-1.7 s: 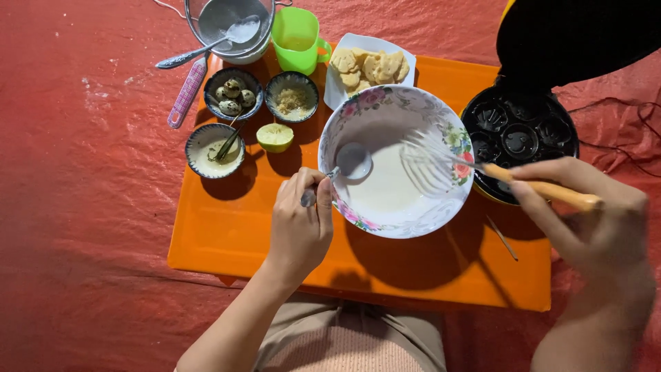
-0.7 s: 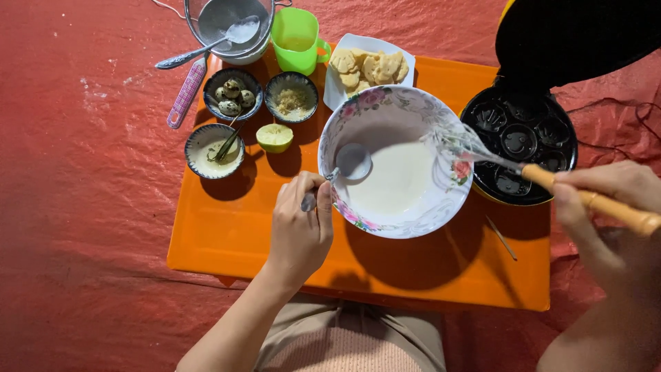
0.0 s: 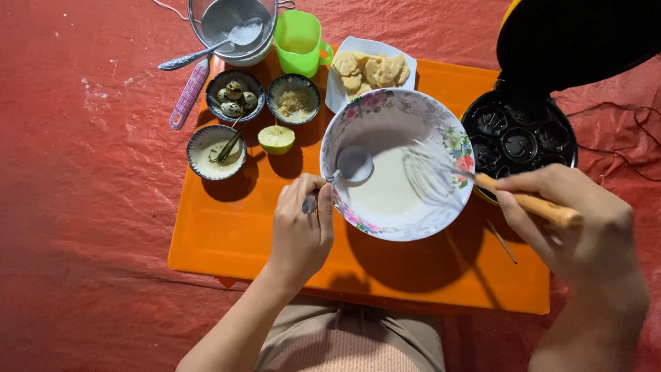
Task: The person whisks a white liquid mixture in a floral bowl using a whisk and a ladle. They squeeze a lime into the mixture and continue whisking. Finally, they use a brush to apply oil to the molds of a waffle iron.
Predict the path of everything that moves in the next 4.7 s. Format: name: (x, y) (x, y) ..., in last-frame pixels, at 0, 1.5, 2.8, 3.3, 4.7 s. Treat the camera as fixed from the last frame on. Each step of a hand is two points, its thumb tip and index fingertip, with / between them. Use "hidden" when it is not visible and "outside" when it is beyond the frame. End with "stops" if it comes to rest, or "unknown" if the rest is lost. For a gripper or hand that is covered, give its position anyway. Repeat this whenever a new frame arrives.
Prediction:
wire whisk with wooden handle: (477, 179) (478, 166) (463, 162) (489, 176) (459, 163)
metal ladle: (333, 178) (332, 179) (341, 165) (342, 172) (334, 174)
left hand: (325, 191)/(325, 200) (324, 192)/(323, 202) (330, 186)/(335, 196) (338, 183)/(336, 194) (332, 189)/(331, 198)
right hand: (502, 194)/(502, 190) (505, 169)/(507, 168) (497, 162)/(494, 164) (517, 188)/(519, 182) (474, 187)/(476, 175)

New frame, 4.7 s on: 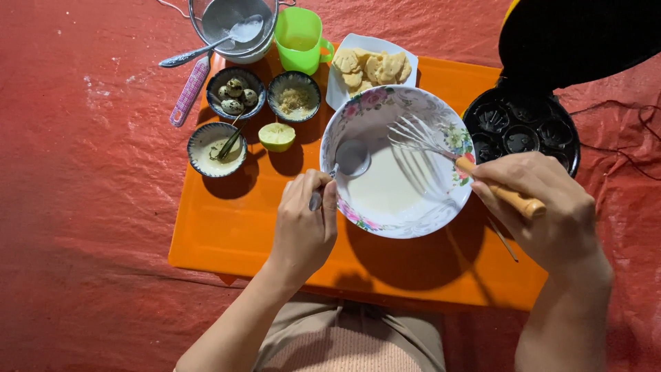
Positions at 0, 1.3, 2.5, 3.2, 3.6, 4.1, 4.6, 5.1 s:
wire whisk with wooden handle: (459, 160) (491, 160) (448, 159) (431, 193) (472, 194) (486, 191) (472, 184) (472, 183)
metal ladle: (334, 172) (331, 173) (330, 174) (327, 157) (325, 166) (332, 172) (328, 171) (328, 167)
left hand: (331, 186)/(330, 195) (326, 187)/(326, 196) (326, 188)/(325, 199) (313, 185)/(319, 195) (316, 186)/(321, 195) (327, 184)/(328, 195) (308, 180)/(317, 192) (309, 181)/(316, 176)
right hand: (474, 184)/(476, 173) (516, 182)/(518, 185) (463, 189)/(466, 174) (464, 217)/(460, 203) (489, 211)/(489, 215) (505, 205)/(506, 206) (504, 202)/(506, 196) (498, 211)/(484, 205)

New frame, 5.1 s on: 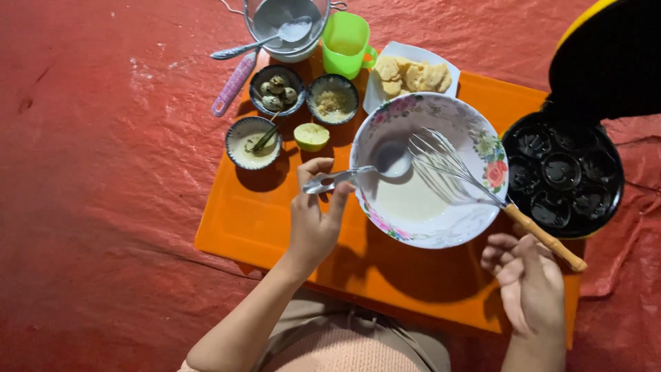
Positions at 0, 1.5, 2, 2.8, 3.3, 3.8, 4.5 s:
small blue-rimmed oil bowl: (253, 143) (253, 142) (253, 130) (453, 235) (452, 237) (446, 235) (436, 227)
green folded leaf brush: (265, 138) (265, 138) (275, 124) (461, 238) (464, 247) (478, 248) (481, 243)
left hand: (345, 185)/(349, 180) (283, 148)/(218, 119) (294, 147)/(202, 97) (472, 272)/(445, 197) (471, 274)/(443, 200) (465, 271)/(437, 201) (457, 263)/(425, 189)
right hand: (530, 237)/(514, 229) (409, 291)/(389, 274) (431, 295)/(408, 273) (501, 244)/(502, 242) (505, 242)/(497, 250) (525, 245)/(523, 250) (522, 256)/(525, 254)

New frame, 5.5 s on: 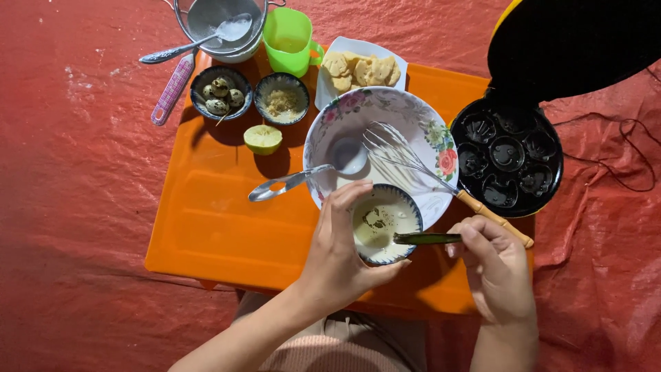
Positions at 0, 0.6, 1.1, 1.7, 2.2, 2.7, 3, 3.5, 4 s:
left hand: (408, 258)/(369, 189) (407, 261)/(372, 191) (408, 260)/(375, 194) (406, 261)/(372, 194) (406, 261)/(373, 195) (407, 264)/(375, 198) stops
right hand: (465, 228)/(456, 241) (472, 230)/(467, 240) (465, 227)/(464, 243) (468, 255)/(472, 244) (478, 243)/(482, 235) (465, 242)/(469, 230) (466, 236)/(468, 228) stops

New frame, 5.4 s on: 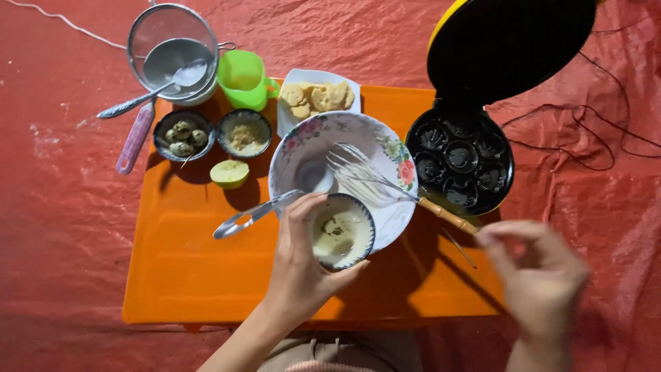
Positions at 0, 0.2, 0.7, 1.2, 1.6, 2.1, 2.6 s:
small blue-rimmed oil bowl: (339, 231) (342, 226) (348, 213) (353, 214) (352, 226) (354, 229) (350, 232)
green folded leaf brush: (454, 220) (509, 160) (480, 145) (526, 108) (541, 59) (575, 29) (566, 14)
left hand: (365, 259)/(325, 198) (368, 253)/(327, 192) (369, 244)/(336, 182) (375, 244)/(344, 181) (375, 256)/(342, 193) (378, 259)/(344, 197) (373, 263)/(340, 201)
right hand: (483, 233)/(492, 231) (538, 177)/(542, 171) (493, 147)/(489, 145) (540, 111)/(543, 106) (546, 62)/(559, 68) (583, 32)/(596, 45) (573, 17)/(582, 33)

